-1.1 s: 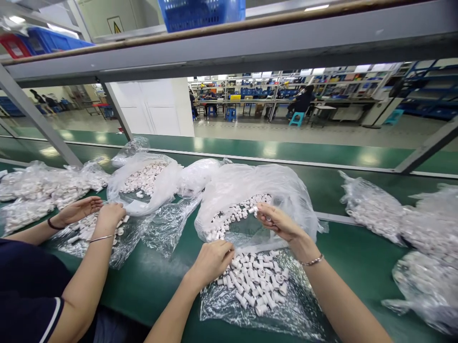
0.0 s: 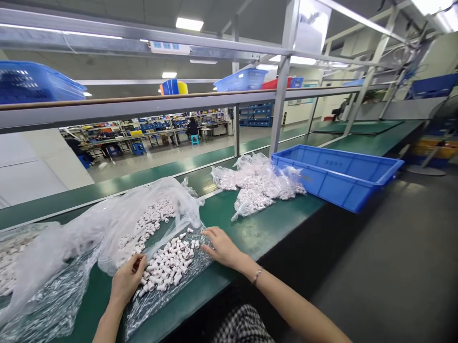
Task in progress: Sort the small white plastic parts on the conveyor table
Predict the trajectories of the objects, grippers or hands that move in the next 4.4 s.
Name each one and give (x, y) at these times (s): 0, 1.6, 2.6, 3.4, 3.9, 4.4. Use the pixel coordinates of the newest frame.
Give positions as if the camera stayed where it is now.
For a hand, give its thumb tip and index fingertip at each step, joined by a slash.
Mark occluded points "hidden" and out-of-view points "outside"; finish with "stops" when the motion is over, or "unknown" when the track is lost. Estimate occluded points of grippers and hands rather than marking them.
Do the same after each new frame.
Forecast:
empty clear plastic bag: (189, 189) (195, 178) (139, 208) (128, 240) (132, 232) (127, 221)
left hand: (145, 261)/(144, 262) (188, 171)/(188, 173) (73, 192)/(73, 198) (74, 270)/(82, 262) (27, 274)/(32, 273) (38, 257)/(44, 262)
right hand: (204, 247)/(203, 236) (243, 230)/(240, 231) (183, 198)/(190, 201) (149, 201)/(150, 203) (160, 194)/(166, 199) (152, 180)/(156, 177)

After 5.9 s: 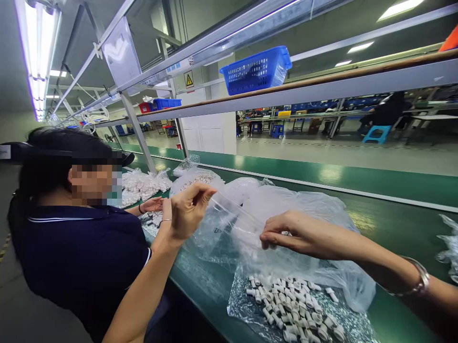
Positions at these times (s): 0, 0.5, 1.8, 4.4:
empty clear plastic bag: (225, 229) (237, 213) (196, 287) (196, 338)
left hand: (213, 191)/(212, 195) (186, 185)/(186, 189) (190, 310)/(200, 305) (256, 331)/(266, 333)
right hand: (265, 238)/(267, 252) (298, 227)/(298, 237) (191, 309)/(190, 294) (221, 341)/(209, 328)

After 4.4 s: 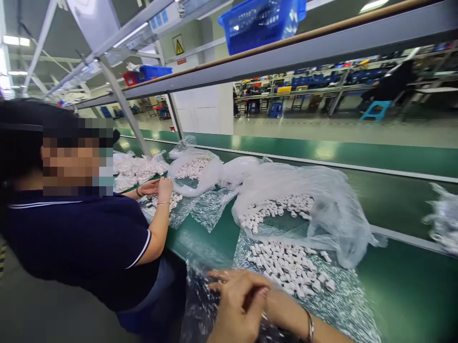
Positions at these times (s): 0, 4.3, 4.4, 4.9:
empty clear plastic bag: (208, 300) (202, 291) (205, 291) (206, 295)
left hand: (263, 291)/(273, 292) (182, 265)/(188, 260) (183, 265)/(189, 261) (188, 266)/(194, 265)
right hand: (230, 301)/(218, 291) (150, 202)/(159, 199) (152, 199)/(161, 198) (152, 206)/(157, 201)

